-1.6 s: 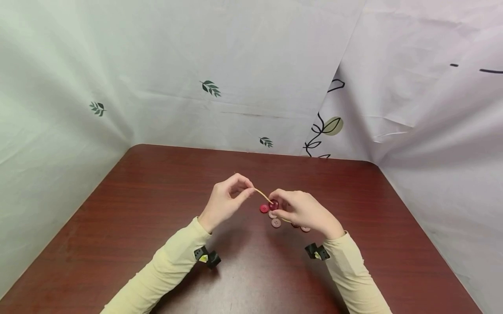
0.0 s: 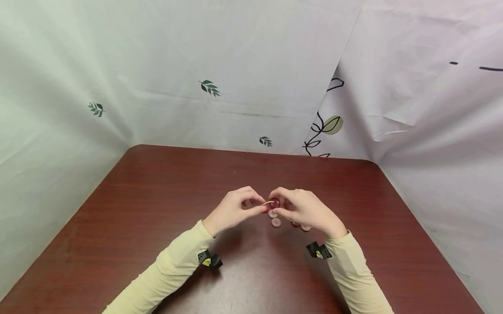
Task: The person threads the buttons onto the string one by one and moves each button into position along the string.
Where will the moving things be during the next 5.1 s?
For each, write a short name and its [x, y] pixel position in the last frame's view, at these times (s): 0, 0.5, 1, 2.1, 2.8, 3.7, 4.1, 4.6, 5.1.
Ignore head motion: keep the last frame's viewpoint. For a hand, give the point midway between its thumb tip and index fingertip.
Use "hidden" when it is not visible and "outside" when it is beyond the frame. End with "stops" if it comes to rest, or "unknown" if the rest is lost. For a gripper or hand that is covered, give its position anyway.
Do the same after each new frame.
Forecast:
yellow string: [270, 202] [270, 202] [271, 204] [272, 209] [278, 211] [282, 213] stops
dark red button: [274, 202] [277, 202] [279, 205] [281, 210] [290, 215] [300, 219] [304, 218] [309, 218] [312, 219]
right hand: [269, 209] [272, 208] [274, 211] [277, 217] [287, 223] [299, 226] [302, 226] [304, 226] [308, 224]

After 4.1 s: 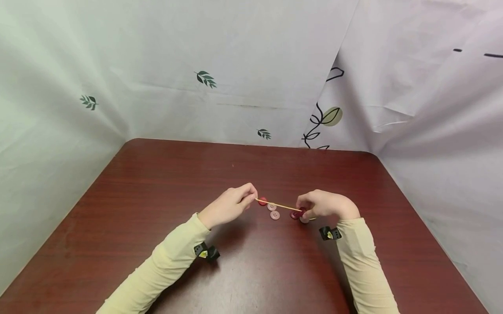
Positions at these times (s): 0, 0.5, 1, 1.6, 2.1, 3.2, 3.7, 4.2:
yellow string: [281, 206] [283, 206] [283, 207] [282, 210] [283, 211] [264, 204] [271, 200] [279, 224]
right hand: [301, 219] [303, 219] [307, 217] [306, 216] [298, 203] [260, 209] [273, 205] [272, 205]

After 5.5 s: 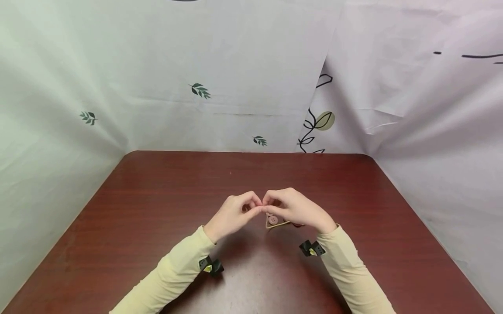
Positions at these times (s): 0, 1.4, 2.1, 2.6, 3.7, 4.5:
pale pink button: [273, 220] [273, 221] [268, 217] [263, 210] [266, 195] [266, 198]
left hand: [259, 211] [270, 225] [261, 222] [259, 214] [262, 199] [265, 203]
right hand: [260, 213] [281, 202] [280, 206] [278, 210] [269, 214] [267, 214]

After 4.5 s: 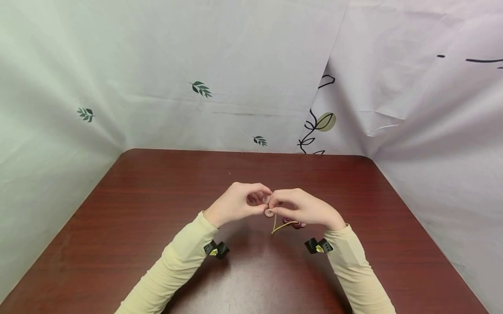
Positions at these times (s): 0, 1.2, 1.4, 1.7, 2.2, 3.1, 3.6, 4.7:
right hand: [268, 216] [270, 201] [271, 198] [272, 198] [271, 198] [268, 199] stops

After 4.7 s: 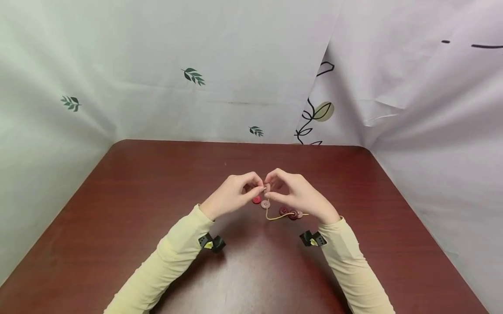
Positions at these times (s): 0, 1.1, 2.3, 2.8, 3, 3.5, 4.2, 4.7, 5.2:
yellow string: [269, 217] [270, 215] [272, 194] stops
pale pink button: [266, 188] [268, 192] [278, 200] [280, 206] [282, 206] [286, 209] [290, 211] stops
left hand: [261, 192] [254, 188] [248, 180] [244, 177] stops
right hand: [263, 192] [263, 197] [273, 205] [277, 213] [278, 213] [283, 216] [289, 217] stops

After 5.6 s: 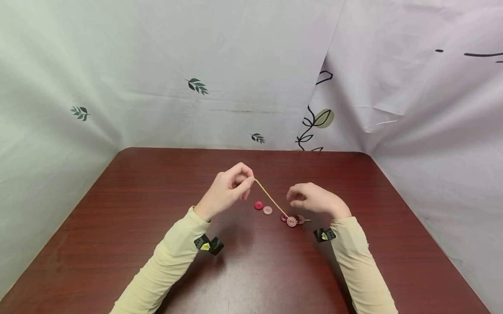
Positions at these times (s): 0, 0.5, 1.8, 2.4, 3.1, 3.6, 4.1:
yellow string: [274, 203] [274, 206] [284, 209] [282, 211] [283, 214] stops
pale pink button: [268, 210] [268, 210] [268, 210] [268, 210] [262, 215] [257, 220] [255, 220]
left hand: [249, 182] [254, 185] [266, 209] [265, 221] [261, 222] [252, 227] [249, 225]
right hand: [288, 205] [265, 190] [273, 184] [271, 188] [272, 190] stops

